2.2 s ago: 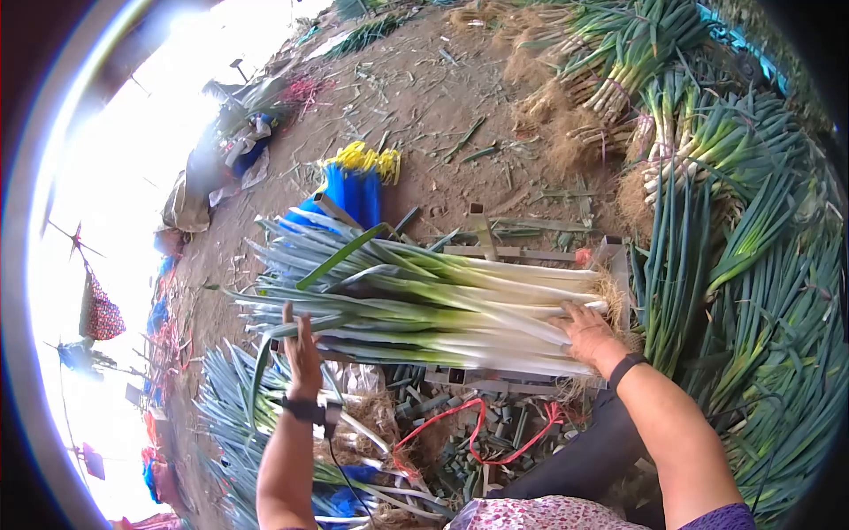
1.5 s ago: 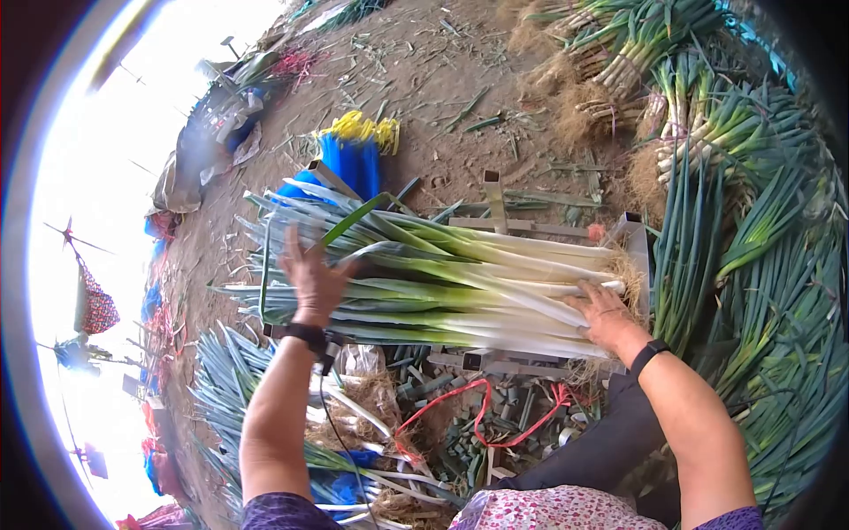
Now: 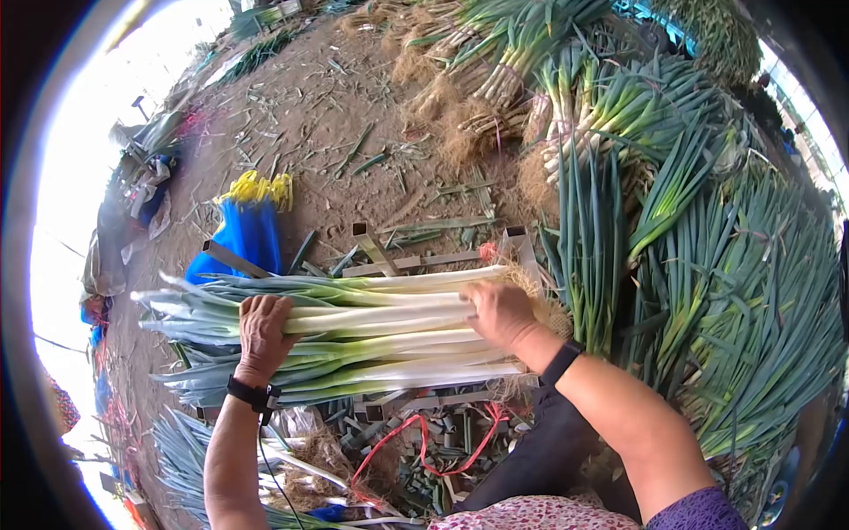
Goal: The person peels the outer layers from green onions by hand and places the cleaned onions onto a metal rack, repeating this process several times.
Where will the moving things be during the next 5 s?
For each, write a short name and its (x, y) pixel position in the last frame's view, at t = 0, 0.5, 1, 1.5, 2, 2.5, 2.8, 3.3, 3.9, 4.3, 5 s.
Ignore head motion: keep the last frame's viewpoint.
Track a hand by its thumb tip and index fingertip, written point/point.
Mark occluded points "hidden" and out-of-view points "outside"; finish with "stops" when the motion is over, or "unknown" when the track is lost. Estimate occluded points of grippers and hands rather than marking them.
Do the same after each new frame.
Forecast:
peeled green onion: (338, 318) (364, 317) (364, 318) hidden hidden hidden hidden hidden hidden hidden hidden
bunch of onion peels and leaves: hidden hidden hidden (604, 473) (604, 473) (580, 489) (584, 485) (603, 526) outside outside outside
left hand: (299, 333)/(291, 304) (366, 333)/(351, 304) (358, 329)/(345, 301) (445, 479)/(443, 469) (685, 420)/(689, 396) (553, 478)/(554, 469) (559, 459)/(562, 449) outside/(596, 527) outside (572, 520)/(565, 507) (585, 458)/(580, 457)
right hand: (466, 318)/(469, 302) (472, 321)/(478, 283) (549, 317)/(548, 287) (565, 515)/(566, 505) (663, 482)/(659, 487) (610, 499)/(610, 500) (606, 507)/(603, 504) outside/(596, 525) outside outside (595, 524)/(598, 527)

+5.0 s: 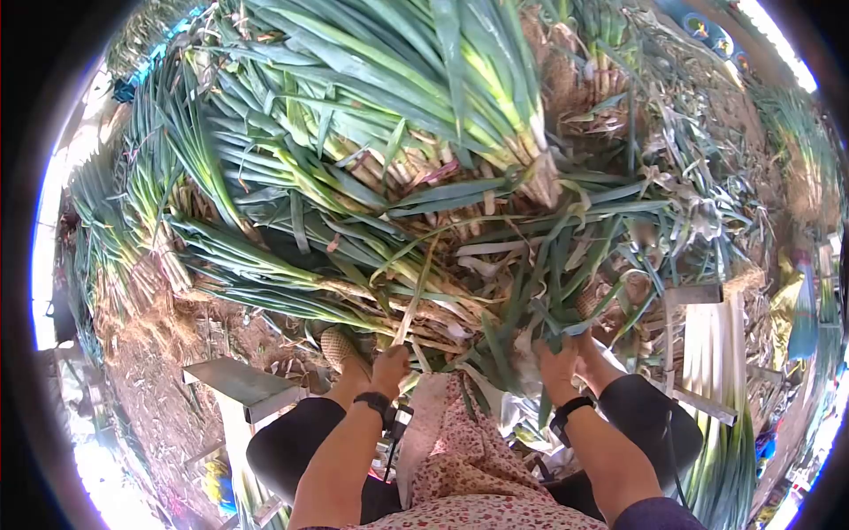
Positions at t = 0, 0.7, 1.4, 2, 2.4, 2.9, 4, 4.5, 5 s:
slender green onion: hidden (319, 285) (295, 260) (217, 253) (240, 262) (223, 292) (245, 274) (264, 270) (232, 271)
left hand: (406, 351)/(409, 352) (358, 296)/(373, 294) (349, 274)/(340, 262) (194, 281)/(232, 242) (191, 297)/(210, 272) (154, 324)/(173, 296) (187, 298)/(199, 298) (212, 296)/(235, 284) (176, 286)/(193, 270)
right hand: (539, 344)/(558, 331) (418, 310)/(429, 286) (380, 259)/(388, 228) (276, 354)/(289, 315) (256, 316)/(267, 307) (525, 407)/(536, 388) (405, 407)/(419, 372) (322, 363)/(323, 355) (483, 437)/(489, 430)

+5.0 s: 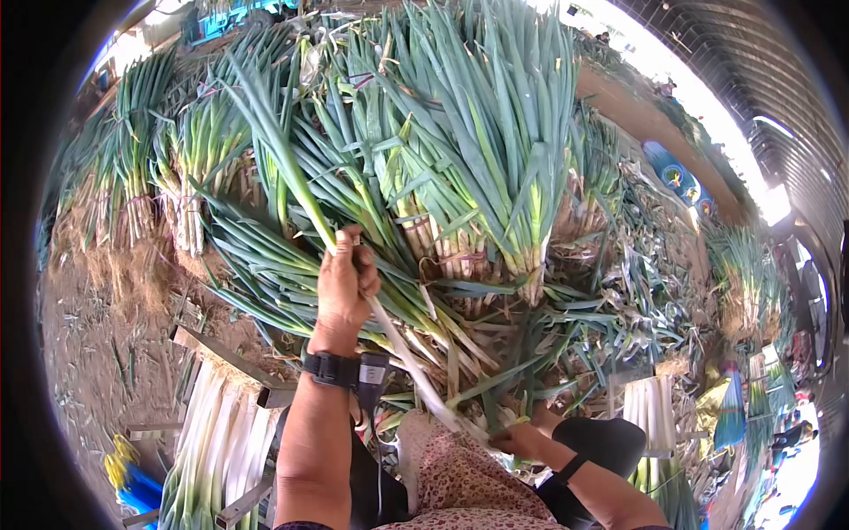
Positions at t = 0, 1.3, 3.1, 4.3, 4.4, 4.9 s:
slender green onion: (340, 254) (346, 245) (661, 484) hidden hidden hidden
long green onion with a drooping leaf: hidden hidden (443, 284) (450, 269) (452, 272) (363, 247)
left hand: (339, 232)/(358, 231) (350, 231)/(346, 229) (435, 251)/(432, 251) (432, 250)/(439, 245) (440, 251)/(436, 246) (339, 226)/(346, 222)
right hand: (496, 445)/(496, 444) (473, 385)/(470, 368) (666, 524)/(670, 519) (525, 409)/(510, 405) (492, 400)/(485, 383) (487, 398)/(491, 394)

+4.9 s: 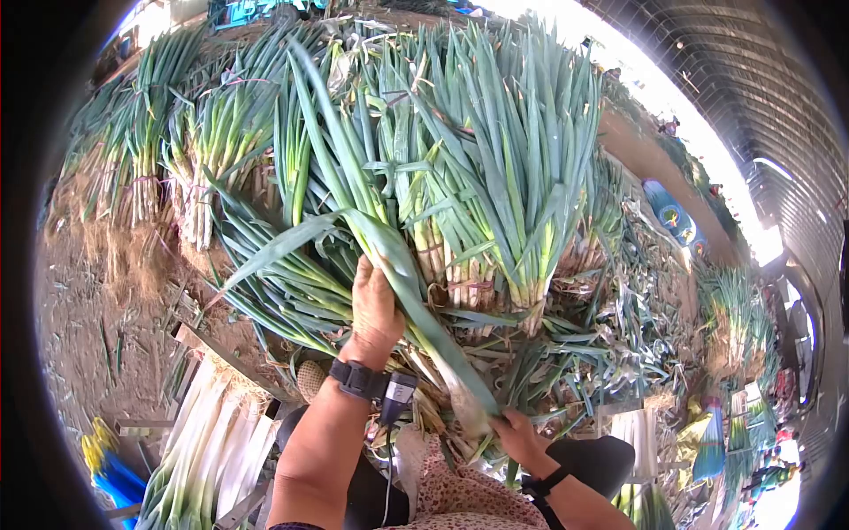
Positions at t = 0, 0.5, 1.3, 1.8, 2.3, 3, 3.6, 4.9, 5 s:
long green onion with a drooping leaf: (395, 272) (418, 295) (429, 267) (440, 279) (415, 276) (370, 252) (347, 247) (366, 242) (347, 234)
left hand: (383, 251)/(388, 247) (407, 253)/(440, 256) (423, 256)/(439, 261) (439, 270)/(451, 271) (432, 259)/(426, 252) (387, 239)/(379, 236) (355, 224)/(351, 232) (373, 239)/(376, 235) (359, 233)/(361, 233)
right hand: (495, 423)/(497, 419) (441, 359)/(437, 344) (527, 375)/(521, 371) (446, 351)/(437, 343) (441, 367)/(440, 361) (489, 458)/(495, 450) (479, 391)/(485, 359) (488, 423)/(493, 415) (515, 434)/(520, 426)

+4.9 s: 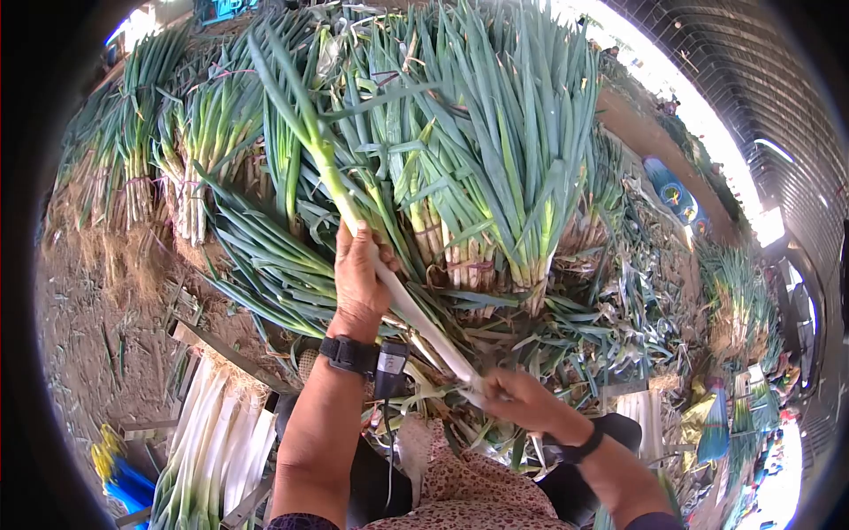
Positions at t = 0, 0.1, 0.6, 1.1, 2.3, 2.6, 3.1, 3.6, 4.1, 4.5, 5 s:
long green onion with a drooping leaf: (356, 225) (336, 218) (379, 220) (390, 219) (318, 273) (321, 271) (317, 269) (308, 270) (103, 417) (112, 463) (88, 453)
left hand: (363, 222)/(366, 217) (347, 216)/(351, 216) (384, 228)/(390, 215) (384, 233)/(406, 207) (333, 259)/(325, 271) (333, 255)/(323, 266) (323, 250)/(318, 261) (314, 280)/(309, 283) (99, 428)/(105, 405) (110, 478)/(109, 446) unknown
right hand: (490, 409)/(494, 401) (519, 419)/(523, 410) (457, 379)/(454, 366) (453, 380)/(454, 377) (446, 390)/(453, 377) (442, 397)/(449, 391) (476, 397)/(476, 375) (447, 422)/(442, 417) (348, 475)/(335, 466) (336, 513)/(334, 503) (391, 485)/(398, 490)

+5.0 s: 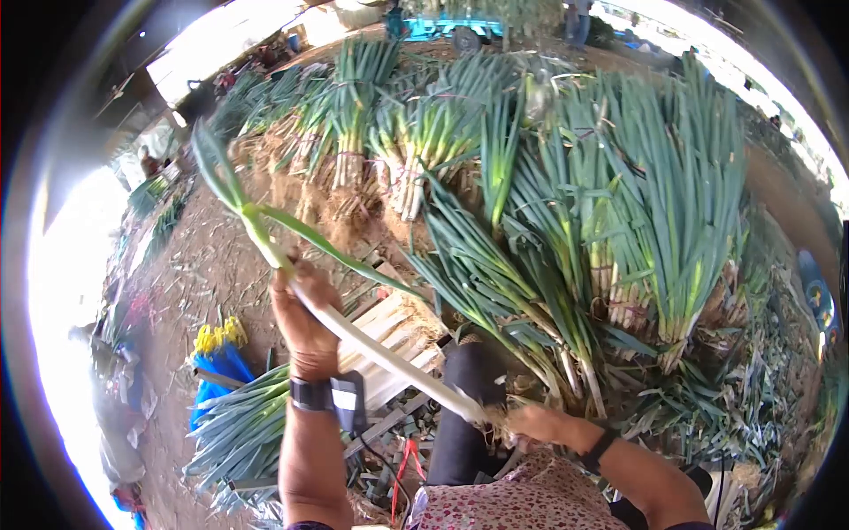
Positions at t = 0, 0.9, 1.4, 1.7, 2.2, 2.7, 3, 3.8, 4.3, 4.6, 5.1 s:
long green onion with a drooping leaf: (292, 276) (307, 399) (317, 397) (317, 397) hidden hidden hidden hidden hidden hidden hidden
thick leafy green onion: hidden (550, 290) (550, 290) (550, 290) (550, 290) (550, 290) (563, 306) (574, 301) (607, 294) (608, 283) (581, 269)
left hand: (276, 269)/(289, 256) (279, 408)/(286, 405) (353, 412)/(352, 403) (270, 371)/(263, 373) (265, 393)/(269, 394) (257, 382)/(257, 375) (619, 330)/(615, 301) (588, 280)/(589, 284) (612, 276)/(622, 277) (611, 275)/(614, 276) (603, 260)/(593, 245)
right hand: (509, 429)/(510, 437) (725, 418)/(723, 419) (738, 425)/(736, 428) (720, 425)/(719, 430) (809, 422)/(819, 417) (634, 389)/(637, 381) (597, 382)/(605, 376) (614, 385)/(611, 388) (614, 347)/(623, 331) (600, 334)/(612, 320) (647, 359)/(675, 342)

